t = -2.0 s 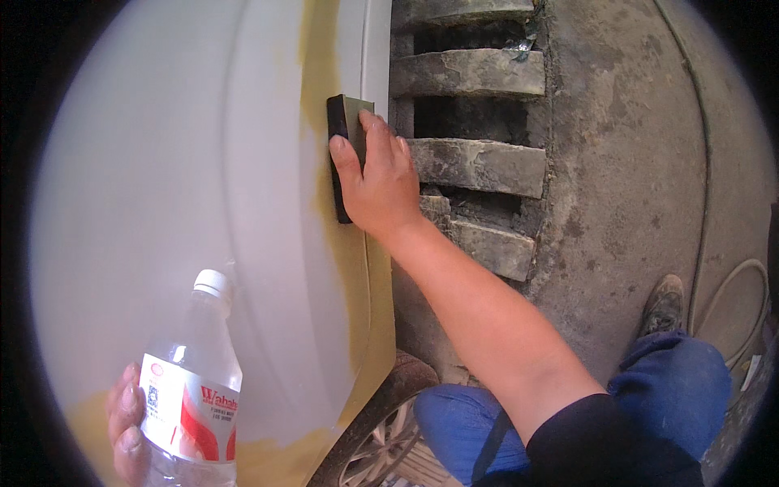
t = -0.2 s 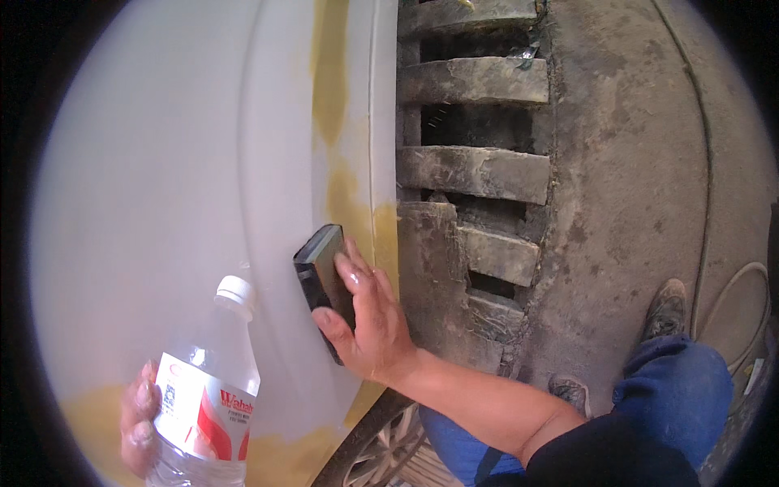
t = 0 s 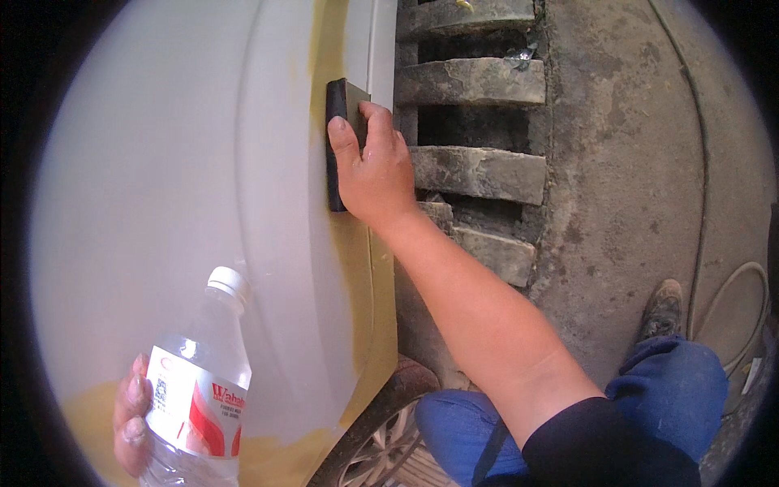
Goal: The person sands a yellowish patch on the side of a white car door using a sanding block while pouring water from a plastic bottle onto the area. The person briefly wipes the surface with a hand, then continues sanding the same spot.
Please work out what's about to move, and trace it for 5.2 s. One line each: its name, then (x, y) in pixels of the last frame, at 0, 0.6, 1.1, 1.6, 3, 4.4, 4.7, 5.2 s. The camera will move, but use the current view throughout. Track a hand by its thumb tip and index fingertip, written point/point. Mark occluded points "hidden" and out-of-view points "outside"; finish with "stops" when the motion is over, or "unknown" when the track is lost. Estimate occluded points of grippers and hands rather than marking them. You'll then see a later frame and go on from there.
black sanding block with sandpaper: (347, 140) (339, 283) (329, 260) (326, 157) (352, 237) (334, 283) stops
clear plastic water bottle with red and white label: (198, 392) (194, 392) (193, 393) (195, 389) (205, 396) (208, 394) (209, 405) (208, 393)
left hand: (124, 414)/(144, 348) (121, 416)/(126, 367) (134, 440)/(123, 389) (116, 414)/(120, 360) (155, 413)/(130, 357) (136, 398)/(154, 359) (131, 420)/(142, 380) (138, 401)/(153, 358)
right hand: (333, 135)/(363, 115) (332, 281)/(355, 232) (322, 276)/(346, 229) (313, 156)/(350, 113) (343, 249)/(368, 211) (328, 304)/(352, 254) (320, 292)/(344, 239) (324, 299)/(350, 249)

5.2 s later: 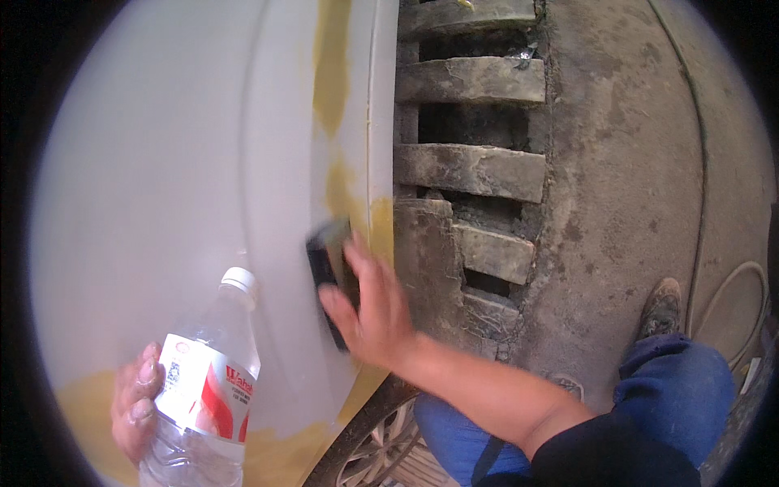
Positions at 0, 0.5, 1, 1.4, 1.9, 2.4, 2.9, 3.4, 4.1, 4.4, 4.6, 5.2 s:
black sanding block with sandpaper: (333, 278) (322, 175) (346, 143) (353, 154) (349, 220) (365, 296) (360, 314) (349, 253) (353, 291) (354, 194) (363, 316) (365, 232)
clear plastic water bottle with red and white label: (204, 387) (210, 382) (207, 386) (209, 389) (206, 402) (218, 390) (224, 404) (220, 397) (220, 378) (211, 395) (220, 389) (219, 389)
left hand: (133, 395)/(149, 351) (162, 407)/(161, 358) (140, 403)/(163, 367) (147, 416)/(157, 375) (171, 435)/(150, 400) (199, 412)/(173, 393) (210, 433)/(170, 408) (162, 410)/(158, 392) (158, 380)/(153, 361) (179, 414)/(157, 392) (175, 418)/(161, 392) (161, 387)/(141, 340)
right hand: (326, 293)/(353, 242) (305, 170)/(345, 127) (331, 138)/(361, 120) (338, 155)/(368, 130) (341, 221)/(368, 186) (358, 306)/(379, 267) (355, 329)/(374, 289) (340, 261)/(365, 216) (346, 315)/(366, 265) (343, 216)/(371, 172) (358, 335)/(375, 291) (358, 243)/(381, 201)

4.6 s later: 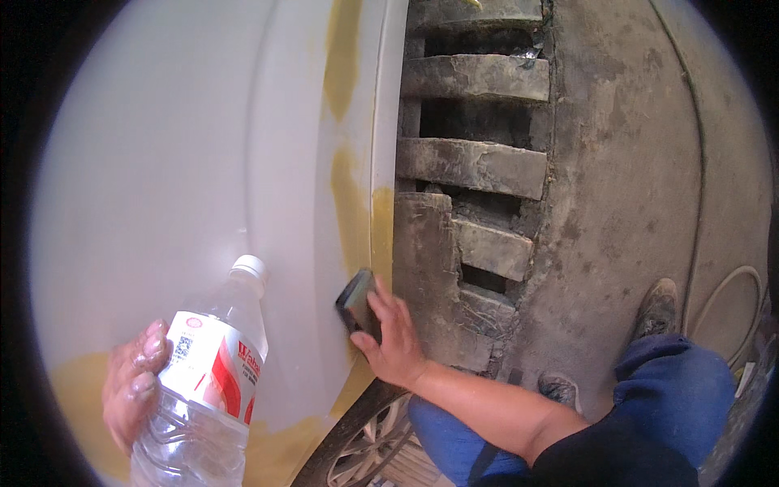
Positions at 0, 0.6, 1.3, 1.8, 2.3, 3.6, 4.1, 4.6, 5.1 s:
black sanding block with sandpaper: (359, 307) (364, 221) (396, 449) (388, 486) (395, 465) (391, 485) outside outside outside
clear plastic water bottle with red and white label: (208, 375) (208, 378) (236, 432) outside (365, 483) outside outside outside outside
left hand: (160, 405)/(146, 376) (148, 373)/(130, 323) (218, 409)/(214, 370) outside/(336, 479) (323, 220)/(339, 153) (341, 304)/(351, 237) (338, 190)/(348, 118) (349, 343)/(360, 288) (343, 318)/(354, 290)
right hand: (353, 327)/(372, 281) (356, 232)/(382, 190) (395, 448)/(404, 408) (427, 465)/(356, 455) (421, 452)/(366, 432) (403, 480)/(365, 449) outside/(361, 461) (387, 485)/(358, 458) (377, 480)/(351, 459)

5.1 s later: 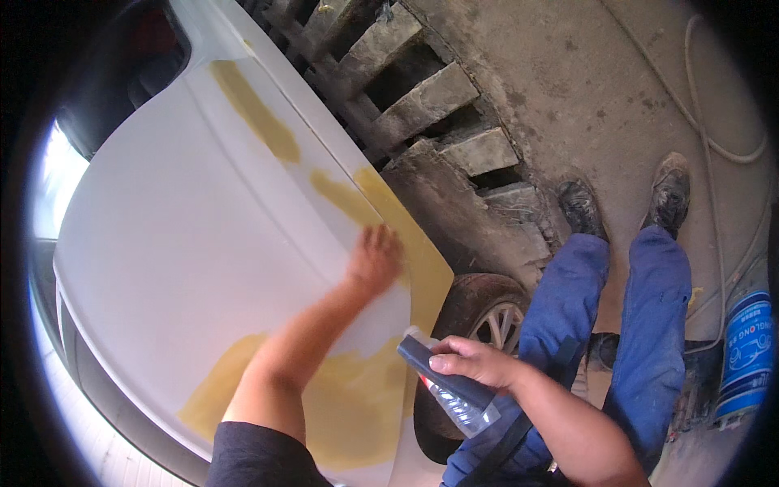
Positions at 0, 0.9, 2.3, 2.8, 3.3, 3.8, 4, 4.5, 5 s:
black sanding block with sandpaper: (444, 374) (446, 366) (448, 377) (445, 365) (430, 375) (430, 376) (425, 387) (467, 379) (483, 394)
clear plastic water bottle with red and white label: (453, 390) (456, 382) (457, 387) (455, 377) (430, 370) (420, 373) (414, 372) (467, 388) (466, 406)
left hand: (397, 266)/(396, 243) (392, 245)/(395, 236) (368, 214)/(344, 171) (404, 294)/(393, 247) (349, 195)/(324, 153) (280, 138)/(266, 111) (293, 146)/(273, 115) (421, 308)/(414, 267) (446, 378)/(436, 344)
right hand: (430, 360)/(424, 359) (432, 350)/(427, 351) (433, 362)/(429, 357) (430, 353)/(423, 343) (414, 365)/(408, 348) (417, 366)/(398, 350) (410, 378)/(395, 358) (451, 368)/(442, 359) (465, 385)/(460, 367)

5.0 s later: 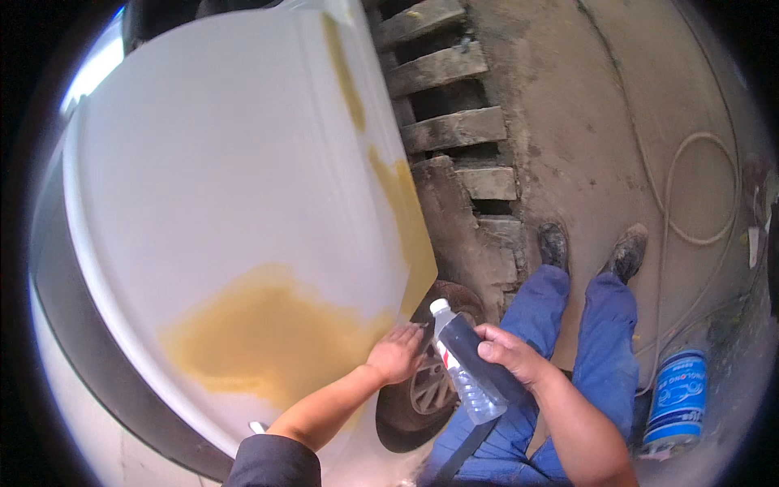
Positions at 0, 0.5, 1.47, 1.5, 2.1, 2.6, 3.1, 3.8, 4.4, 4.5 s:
black sanding block with sandpaper: (482, 359) (454, 415) outside outside hidden hidden hidden hidden hidden hidden
clear plastic water bottle with red and white label: (467, 368) (434, 421) (403, 462) (406, 473) (512, 465) hidden hidden hidden hidden hidden
left hand: (423, 359)/(419, 328) (433, 394)/(415, 378) (380, 457)/(416, 459) (384, 463)/(424, 477) (454, 466)/(578, 473) (153, 18)/(299, 10) unknown
right hand: (477, 346)/(461, 339) (458, 405)/(436, 382) outside outside unknown

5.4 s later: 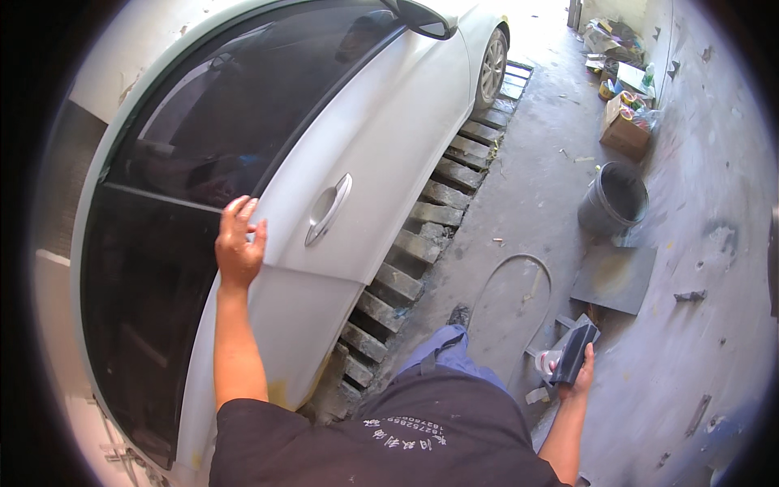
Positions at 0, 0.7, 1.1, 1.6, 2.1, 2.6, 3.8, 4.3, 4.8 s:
black sanding block with sandpaper: (573, 354) (604, 218) (626, 205) (619, 132) (618, 130) (639, 143) (641, 205) (566, 217) (554, 221)
clear plastic water bottle with red and white label: (548, 364) (574, 225) (585, 209) (609, 140) (617, 145) (635, 155) (647, 171) (610, 205) (582, 223)
white car front door: (314, 152) (371, 76) stops
left hand: (260, 220)/(256, 201) (567, 258)/(581, 223) (578, 218)/(588, 190) (610, 145)/(615, 143) (609, 149)/(616, 135) (627, 159)/(637, 144) (639, 168)/(647, 169) (608, 210)/(608, 200) (582, 227)/(581, 226)
right hand: (592, 342)/(577, 338) (617, 203)/(597, 199) (630, 190)/(626, 191) (616, 157)/(632, 144) (653, 144)/(644, 153) (658, 140)/(661, 130) (640, 202)/(650, 215) (572, 221)/(572, 232) (558, 227)/(558, 234)

